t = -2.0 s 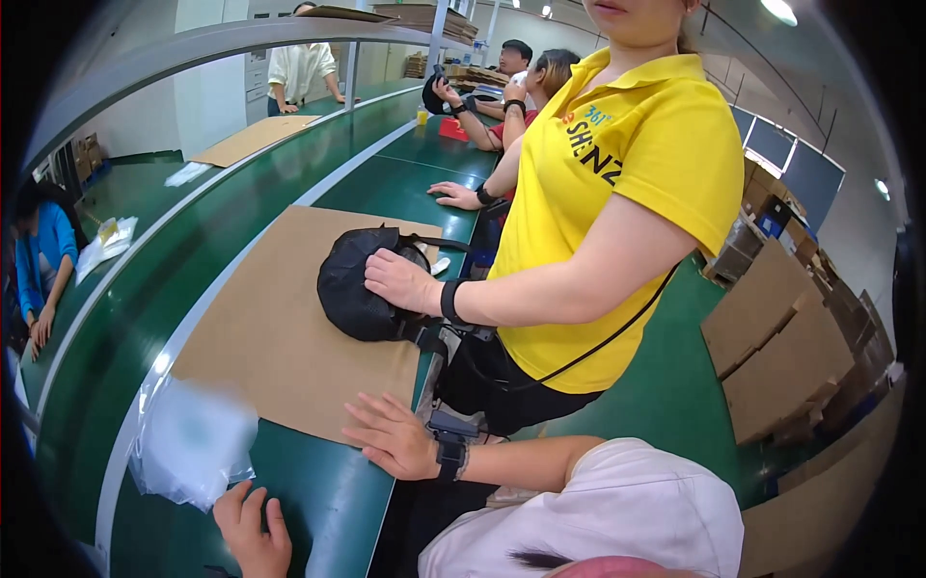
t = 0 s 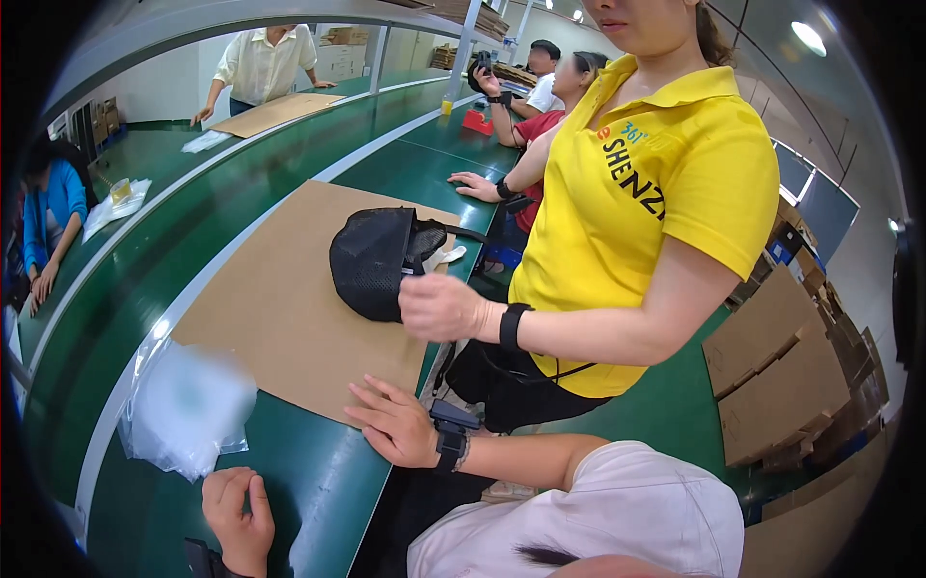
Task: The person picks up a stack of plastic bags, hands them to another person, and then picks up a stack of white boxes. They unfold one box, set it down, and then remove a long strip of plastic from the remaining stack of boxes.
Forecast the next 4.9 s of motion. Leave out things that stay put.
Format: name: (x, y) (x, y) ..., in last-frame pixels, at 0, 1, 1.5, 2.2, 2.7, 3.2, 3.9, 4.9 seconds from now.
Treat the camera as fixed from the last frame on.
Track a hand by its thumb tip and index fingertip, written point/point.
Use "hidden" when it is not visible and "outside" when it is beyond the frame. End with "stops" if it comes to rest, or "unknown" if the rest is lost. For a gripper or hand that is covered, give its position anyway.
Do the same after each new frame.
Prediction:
right hand: (370, 425)/(350, 407) (375, 424)/(354, 406) (364, 425)/(343, 408) (368, 428)/(346, 412) (387, 411)/(366, 396) (375, 426)/(354, 411) stops

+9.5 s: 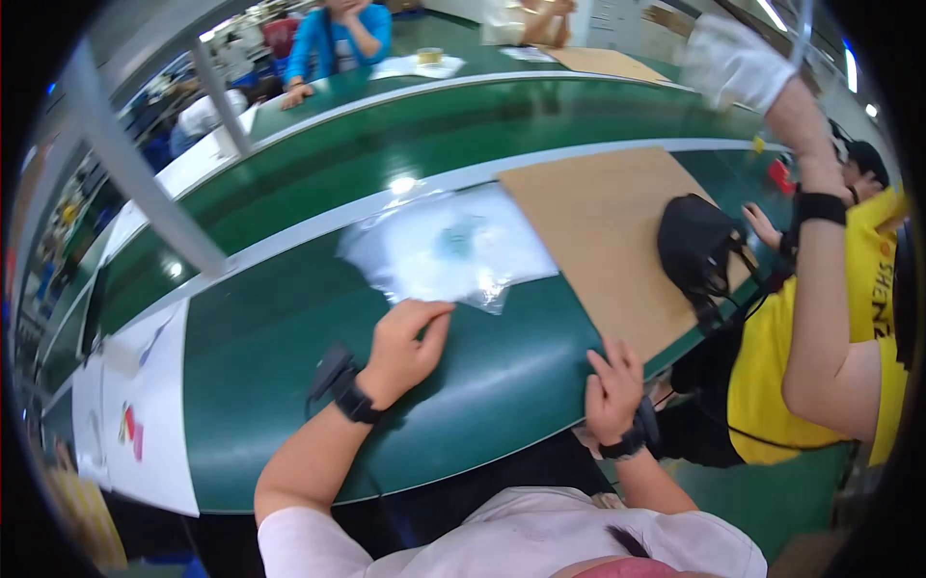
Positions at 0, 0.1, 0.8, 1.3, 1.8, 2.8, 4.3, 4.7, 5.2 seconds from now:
left hand: (442, 316)/(444, 308) (425, 308)/(426, 298) unknown
right hand: (596, 376)/(593, 355) (594, 377)/(593, 353) (541, 551)/(479, 560) outside (803, 516)/(826, 530) (559, 272)/(555, 244) (429, 339)/(420, 317) (423, 334)/(416, 318) (446, 336)/(436, 320)

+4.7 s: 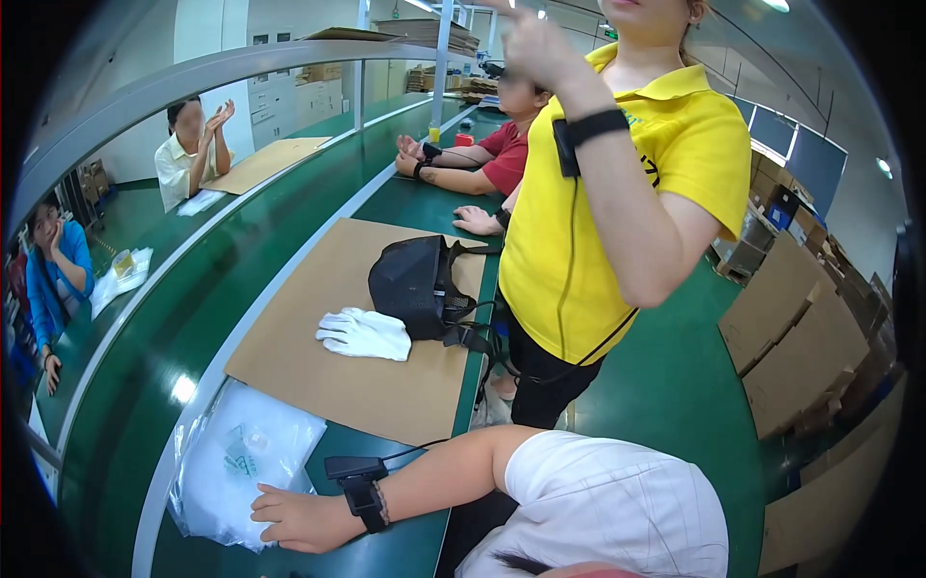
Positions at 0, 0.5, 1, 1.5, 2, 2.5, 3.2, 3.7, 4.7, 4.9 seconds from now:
left hand: outside outside outside outside outside/(313, 561) outside/(317, 563) outside outside outside unknown
right hand: (289, 546)/(272, 541) (303, 536)/(284, 533) (302, 533)/(284, 533) (305, 532)/(287, 532) (335, 567)/(300, 566) (330, 565)/(300, 567) (347, 574)/(331, 576) (341, 574)/(322, 576) (288, 460)/(260, 419) (388, 409)/(298, 274)

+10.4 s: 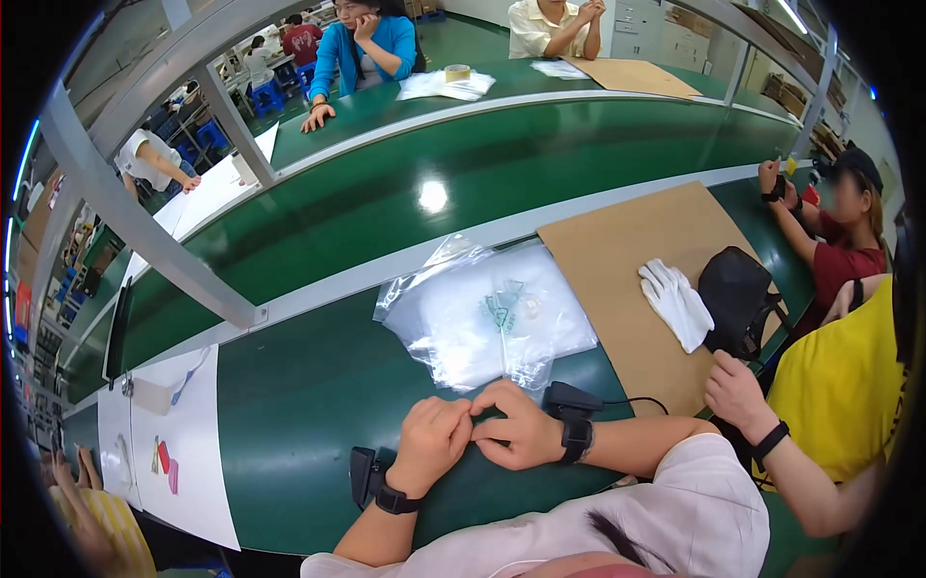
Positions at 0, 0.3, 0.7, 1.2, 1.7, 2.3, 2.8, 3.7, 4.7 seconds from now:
left hand: (467, 413)/(468, 405) (468, 418)/(470, 412) (472, 420)/(475, 416) (482, 430)/(483, 428) (481, 429)/(481, 431) (478, 427)/(484, 423) (490, 423)/(490, 418) (491, 421)/(492, 413) (475, 421)/(480, 410)
right hand: (483, 439)/(477, 434) (485, 445)/(477, 439) (490, 445)/(483, 439) (500, 444)/(496, 441) (498, 443)/(496, 438) (498, 440)/(492, 437) (504, 432)/(498, 430) (502, 428)/(498, 424) (490, 431)/(488, 426)

